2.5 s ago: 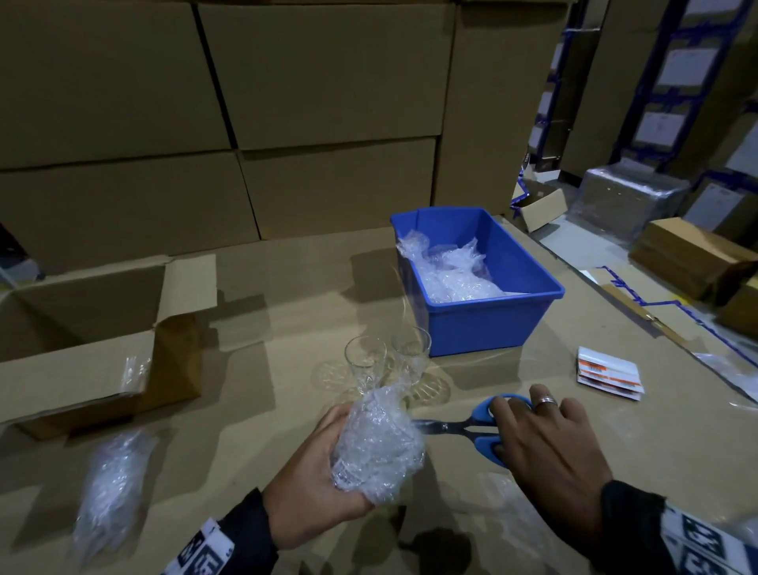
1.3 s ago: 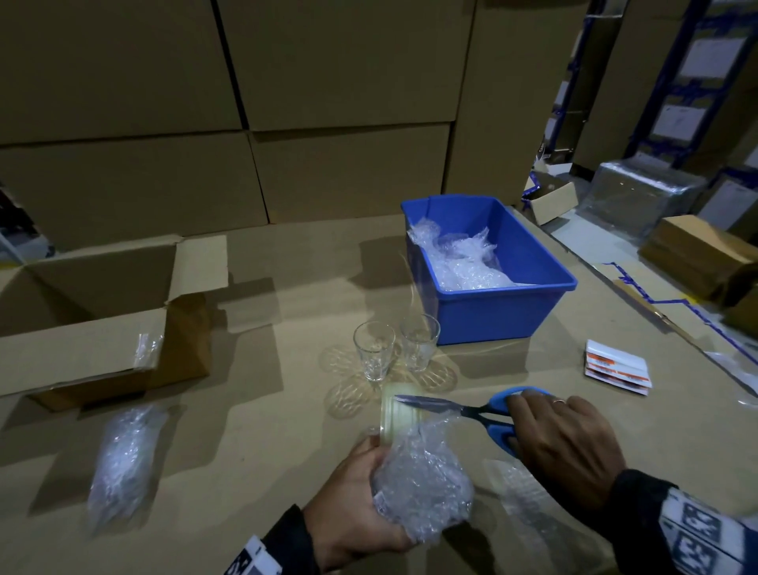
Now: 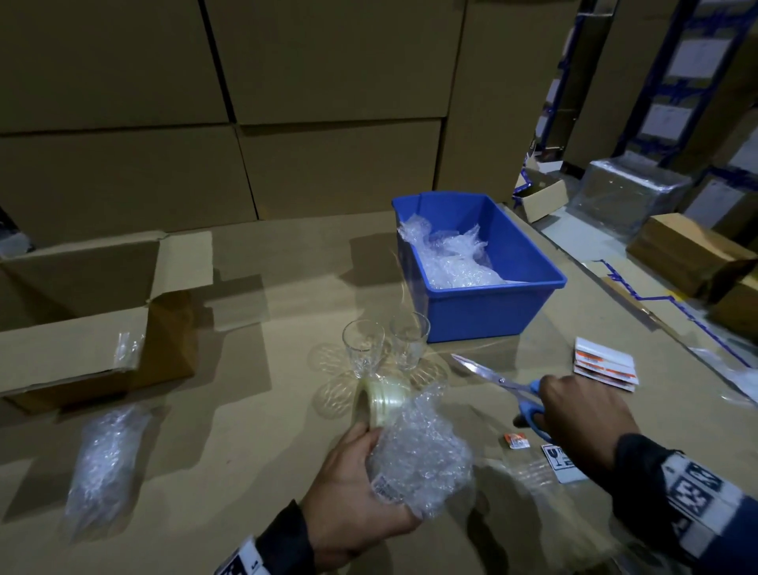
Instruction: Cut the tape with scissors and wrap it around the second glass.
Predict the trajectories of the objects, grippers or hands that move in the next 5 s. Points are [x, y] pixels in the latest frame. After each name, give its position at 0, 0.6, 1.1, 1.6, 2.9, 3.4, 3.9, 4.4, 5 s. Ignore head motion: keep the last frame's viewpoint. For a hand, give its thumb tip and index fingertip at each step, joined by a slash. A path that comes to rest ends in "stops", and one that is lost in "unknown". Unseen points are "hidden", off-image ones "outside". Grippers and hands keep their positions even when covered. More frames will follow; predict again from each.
bubble-wrapped glass: [419, 458] [432, 468] [414, 476] [343, 482] [250, 395] [288, 425] [292, 430] [271, 451] [262, 458]
blue-handled scissors: [519, 391] [496, 404] [493, 411] stops
roll of clear tape: [381, 401] [400, 393] [386, 399] [324, 405] [249, 509] [251, 515] [299, 509] [291, 525] [291, 521]
left hand: [443, 522]/[424, 429] [439, 533]/[435, 440] [411, 534]/[425, 437] [356, 532]/[353, 430] [256, 431]/[243, 403] [282, 463]/[278, 416] [285, 462]/[292, 419] [276, 457]/[264, 458] [253, 452]/[285, 424]
right hand: [522, 404]/[542, 398] [516, 413]/[520, 407] [397, 383]/[396, 375] [344, 395]/[346, 399] [262, 474]/[233, 466] [260, 467]/[266, 463] [291, 442]/[293, 444] [281, 432]/[286, 441] [272, 430]/[273, 433]

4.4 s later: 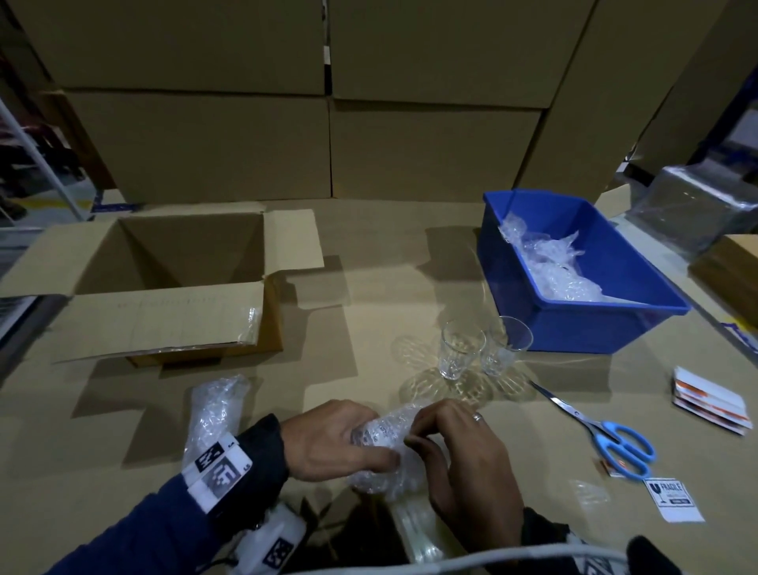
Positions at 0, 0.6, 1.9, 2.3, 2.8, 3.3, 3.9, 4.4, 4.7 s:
bubble-wrapped glass: [391, 448] [383, 455] [409, 443] [418, 444] [418, 449] [426, 476] [402, 462] [338, 400] [349, 374]
roll of clear tape: [417, 528] [418, 524] [418, 525] [433, 520] [440, 491] [413, 416] [389, 364] [410, 384] [429, 406]
left hand: [405, 457]/[377, 452] [383, 449]/[397, 421] [421, 442]/[373, 447] [423, 417]/[365, 441] [426, 452]/[390, 429] [441, 488]/[408, 454] [416, 471]/[367, 432] [368, 383]/[357, 386] [353, 383]/[361, 394]
right hand: [414, 435]/[417, 444] [399, 429]/[401, 433] outside/[401, 516] [411, 507]/[406, 455] [428, 481]/[399, 443] [389, 404]/[379, 435] [396, 331]/[409, 344] [437, 329]/[424, 361] [462, 355]/[420, 368]

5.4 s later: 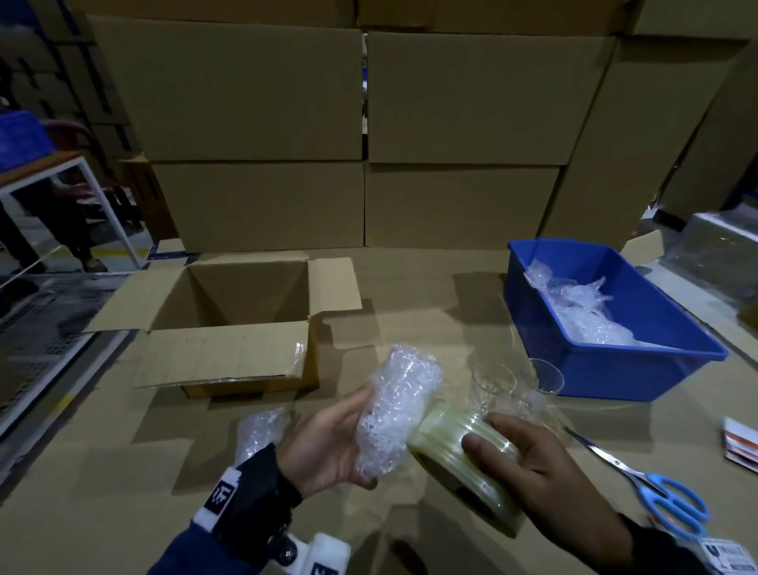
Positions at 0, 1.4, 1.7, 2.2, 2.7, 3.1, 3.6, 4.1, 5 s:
bubble-wrapped glass: [396, 409] [392, 424] [400, 402] [424, 403] [441, 397] [438, 396] [437, 399] [434, 395] [428, 392]
blue-handled scissors: [646, 483] [646, 483] [646, 483] [646, 483] [683, 475] [714, 455] [647, 436] [556, 409] [532, 393]
roll of clear tape: [465, 467] [448, 502] [437, 498] [446, 497] [453, 493] [452, 493] [448, 497] [442, 495] [441, 487]
left hand: [381, 387]/[414, 408] [398, 404]/[391, 439] [407, 388]/[396, 407] [436, 391]/[418, 402] [451, 389]/[433, 395] [448, 388]/[429, 396] [441, 390]/[421, 388] [440, 389]/[419, 380] [431, 379]/[416, 386]
right hand: [468, 441]/[472, 457] [441, 468]/[470, 497] [449, 468]/[448, 489] [508, 464]/[509, 484] [651, 492]/[683, 502] [707, 501]/[725, 489] [567, 481]/[576, 427] [512, 446]/[517, 412] [502, 427]/[509, 395]

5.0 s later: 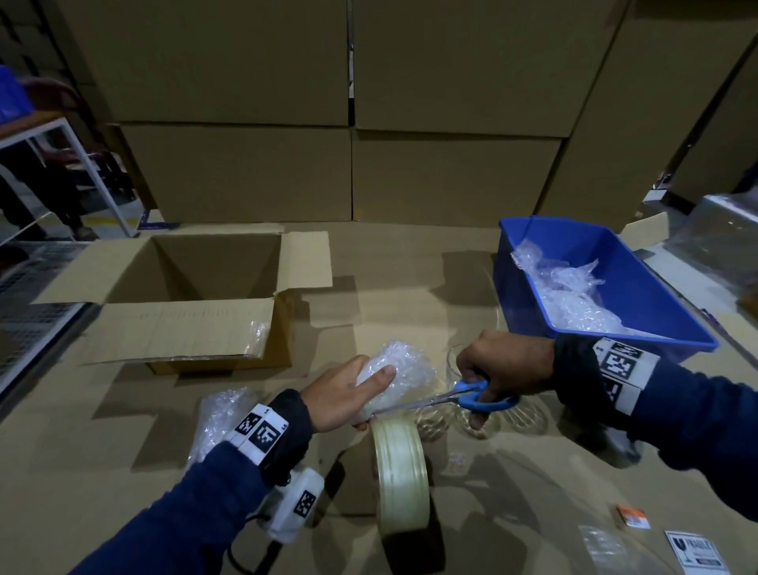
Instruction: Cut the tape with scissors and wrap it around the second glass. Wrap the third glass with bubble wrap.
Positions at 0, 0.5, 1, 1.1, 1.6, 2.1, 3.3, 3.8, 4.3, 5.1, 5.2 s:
bubble-wrapped glass: [394, 376] [393, 372] [389, 377] [389, 378] [378, 392] [385, 404] [362, 413] [291, 409] [286, 414] [315, 415] [315, 415]
blue-handled scissors: [456, 396] [472, 380] [473, 412] [473, 416] [475, 424] [475, 434] [495, 435] [600, 432] [585, 429] stops
roll of clear tape: [400, 474] [401, 477] [401, 483] [402, 484] [398, 488] [401, 499] [414, 507] [535, 462] [548, 442] [563, 448] [563, 448]
left hand: [395, 362]/[385, 368] [392, 362]/[386, 371] [397, 421]/[382, 379] [395, 427]/[382, 379] [395, 432]/[384, 425] [401, 436]/[389, 415] [387, 435]/[369, 424] [313, 412]/[294, 431] [313, 430]/[259, 420] [484, 367]/[458, 330] [509, 346]/[488, 311]
right hand: [470, 415]/[479, 381] [474, 380]/[491, 364] [486, 437]/[496, 398] [487, 444]/[503, 404] [489, 452]/[501, 411] [486, 445]/[504, 431] [409, 450]/[399, 467] [532, 475]/[573, 497] [543, 459]/[556, 474] [658, 413]/[652, 409] [658, 373]/[654, 381]

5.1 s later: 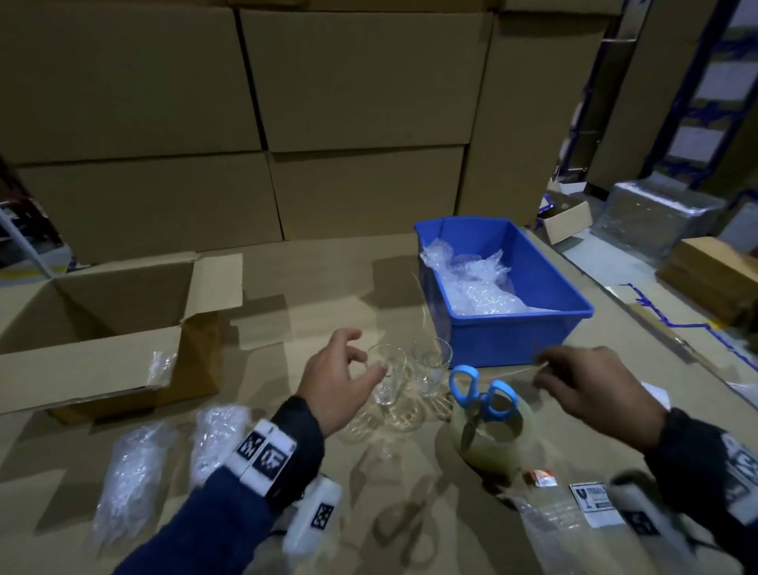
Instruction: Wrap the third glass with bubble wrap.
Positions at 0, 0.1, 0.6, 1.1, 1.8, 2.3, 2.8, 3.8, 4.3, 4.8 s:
clear bubble wrap sheet: [480, 281] [480, 281] [480, 281] [490, 297] [535, 258] [551, 206] [528, 258] [608, 163] [664, 173] [579, 224]
whitish bubble wrap sheet: [449, 273] [449, 273] [453, 268] [457, 254] [465, 258] [488, 263] [484, 268] [467, 257] [480, 239] [471, 244]
left hand: [385, 362]/[363, 332] [407, 339]/[389, 309] [429, 268]/[438, 244] [443, 239]/[440, 234] [454, 249]/[433, 202] [502, 274]/[482, 211] [518, 221]/[514, 219] [477, 254]/[444, 186] [470, 224]/[459, 240] [349, 272]/[359, 269]
right hand: [540, 378]/[535, 376] [536, 342]/[533, 351] [484, 284]/[467, 277] [480, 296]/[477, 291] [530, 213]/[529, 218] [585, 154]/[580, 160] [548, 203]/[547, 204] [686, 125]/[674, 121] [753, 130]/[734, 122] [642, 182]/[609, 171]

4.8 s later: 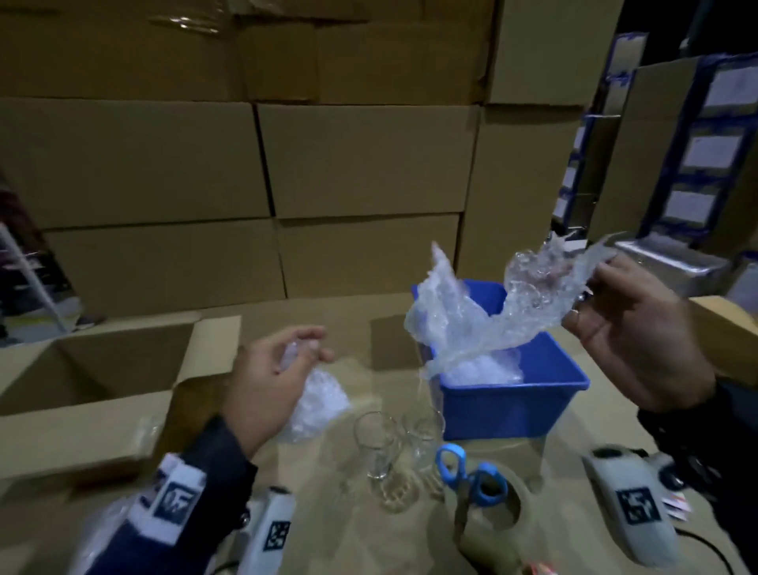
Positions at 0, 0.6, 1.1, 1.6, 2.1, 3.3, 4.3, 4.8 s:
clear bubble wrap sheet: [533, 302] [466, 529] [436, 512] [400, 495] [440, 510] [603, 479] [428, 468] [265, 551]
whitish bubble wrap sheet: [441, 314] [385, 458] [373, 406] [254, 464] [275, 446] [482, 345] [471, 350] [471, 350]
left hand: [319, 341]/[330, 337] [415, 376]/[418, 385] [399, 415]/[388, 347] [234, 495]/[211, 471] [233, 425]/[224, 417] [505, 295]/[508, 277] [391, 431]/[367, 446] [203, 513]/[181, 572]
right hand: [592, 264]/[561, 252] [480, 397]/[480, 398] [430, 405]/[433, 404] [426, 464]/[448, 415] [474, 446]/[452, 452] [653, 450]/[637, 444] [460, 398]/[460, 385] [336, 512]/[344, 557]

